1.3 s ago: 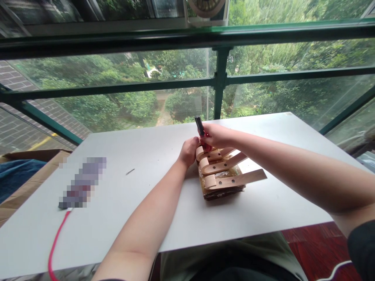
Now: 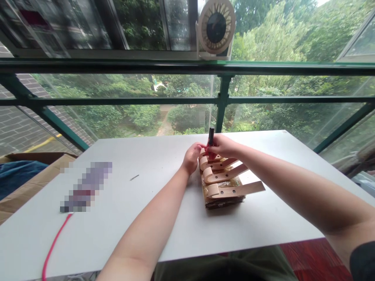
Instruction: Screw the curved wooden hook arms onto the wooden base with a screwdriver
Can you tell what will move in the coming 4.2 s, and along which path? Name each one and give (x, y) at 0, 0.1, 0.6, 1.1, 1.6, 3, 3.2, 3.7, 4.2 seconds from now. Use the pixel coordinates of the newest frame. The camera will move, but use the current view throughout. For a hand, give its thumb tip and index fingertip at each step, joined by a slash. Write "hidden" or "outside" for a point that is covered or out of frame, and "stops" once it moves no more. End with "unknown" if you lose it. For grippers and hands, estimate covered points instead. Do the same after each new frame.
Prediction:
left hand: (201, 146)/(206, 148) (203, 142)/(207, 142) (215, 141)/(210, 131) (215, 140)/(213, 132) (213, 140)/(211, 133) (215, 144)/(215, 142) (215, 144)/(216, 143) (217, 145)/(214, 142) (214, 144)/(211, 142)
right hand: (208, 151)/(208, 151) (207, 150)/(208, 151) (208, 149)/(207, 149) (219, 134)/(212, 126) (213, 132)/(207, 131) (215, 132)/(209, 133) (214, 132)/(213, 135) (209, 136)/(218, 136) (212, 136)/(206, 134)

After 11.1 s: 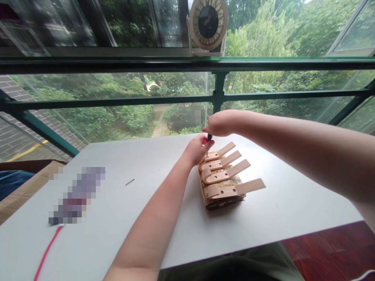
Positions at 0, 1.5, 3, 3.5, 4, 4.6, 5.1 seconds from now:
left hand: (215, 141)/(210, 143) (216, 145)/(215, 149) (202, 156)/(207, 157) stops
right hand: (206, 134)/(213, 134) (207, 140)/(208, 138) (210, 145)/(210, 140) (210, 143)/(212, 141) (215, 144)/(209, 138) (211, 139)/(213, 138) (213, 141)/(210, 139)

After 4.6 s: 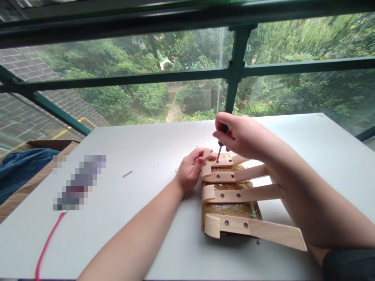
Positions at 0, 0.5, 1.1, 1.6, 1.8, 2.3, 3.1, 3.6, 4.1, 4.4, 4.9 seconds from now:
right hand: (217, 135)/(221, 134) (221, 138)/(216, 136) (222, 142)/(221, 137) (216, 140)/(221, 138) (219, 135)/(216, 134) (216, 144)/(215, 146) (214, 140)/(216, 144) (217, 138)/(211, 136) (222, 139)/(216, 137) (216, 141)/(223, 141) (216, 141)/(214, 140)

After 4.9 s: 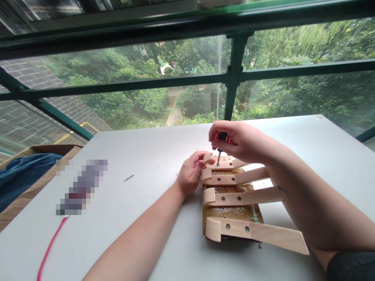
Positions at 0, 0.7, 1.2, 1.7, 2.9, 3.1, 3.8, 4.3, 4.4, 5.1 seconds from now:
right hand: (216, 144)/(214, 143) (219, 149)/(228, 143) (221, 148)/(211, 142) (222, 147)/(221, 143) (228, 143)/(214, 139) (223, 144)/(216, 139) (223, 150)/(213, 145) (216, 151)/(227, 145) (214, 149)/(228, 142) (223, 148)/(210, 143)

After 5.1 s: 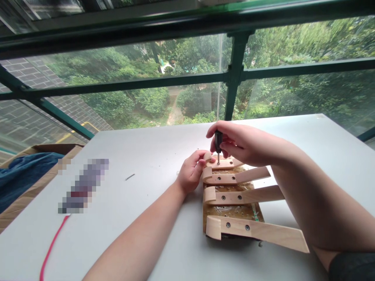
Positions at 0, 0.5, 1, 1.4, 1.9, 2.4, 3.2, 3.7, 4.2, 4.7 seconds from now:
right hand: (223, 147)/(211, 142) (216, 146)/(226, 137) (223, 151)/(214, 144) (220, 149)/(223, 143) (215, 144)/(211, 133) (230, 144)/(222, 143) (222, 137)/(220, 136) (225, 154)/(217, 152) (229, 147)/(215, 146) (227, 149)/(222, 149)

